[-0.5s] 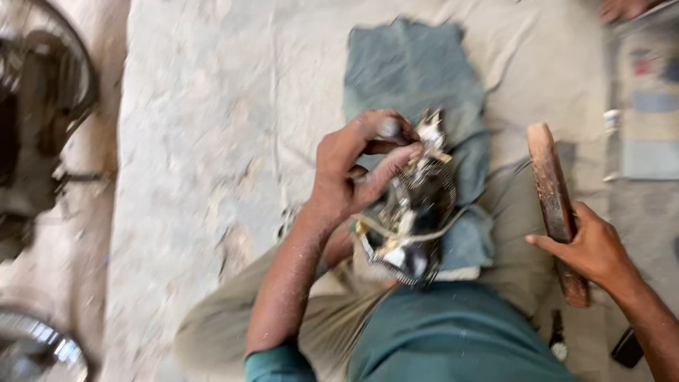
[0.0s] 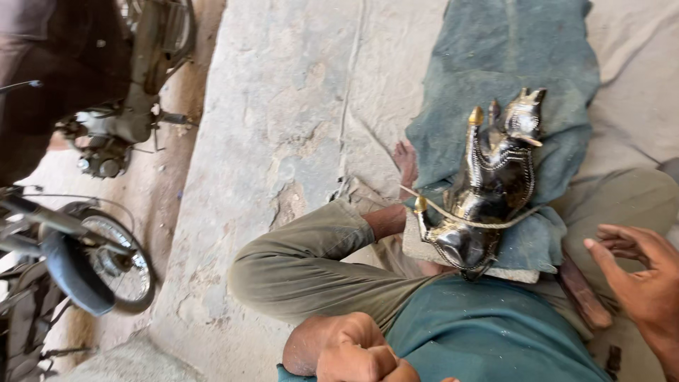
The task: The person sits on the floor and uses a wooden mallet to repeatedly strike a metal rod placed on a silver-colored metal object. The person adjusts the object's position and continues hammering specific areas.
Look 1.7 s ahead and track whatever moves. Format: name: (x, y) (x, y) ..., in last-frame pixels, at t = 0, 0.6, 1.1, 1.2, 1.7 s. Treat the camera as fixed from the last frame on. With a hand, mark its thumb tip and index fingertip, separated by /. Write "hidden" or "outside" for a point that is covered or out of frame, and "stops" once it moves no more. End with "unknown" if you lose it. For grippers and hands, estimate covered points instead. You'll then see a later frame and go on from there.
left hand: (442, 351)/(449, 373) (451, 306)/(479, 292) (463, 209)/(449, 176) (493, 209)/(455, 158) (510, 209)/(463, 130)
right hand: (590, 248)/(605, 235) (591, 369)/(594, 355) outside outside (528, 299)/(528, 281)

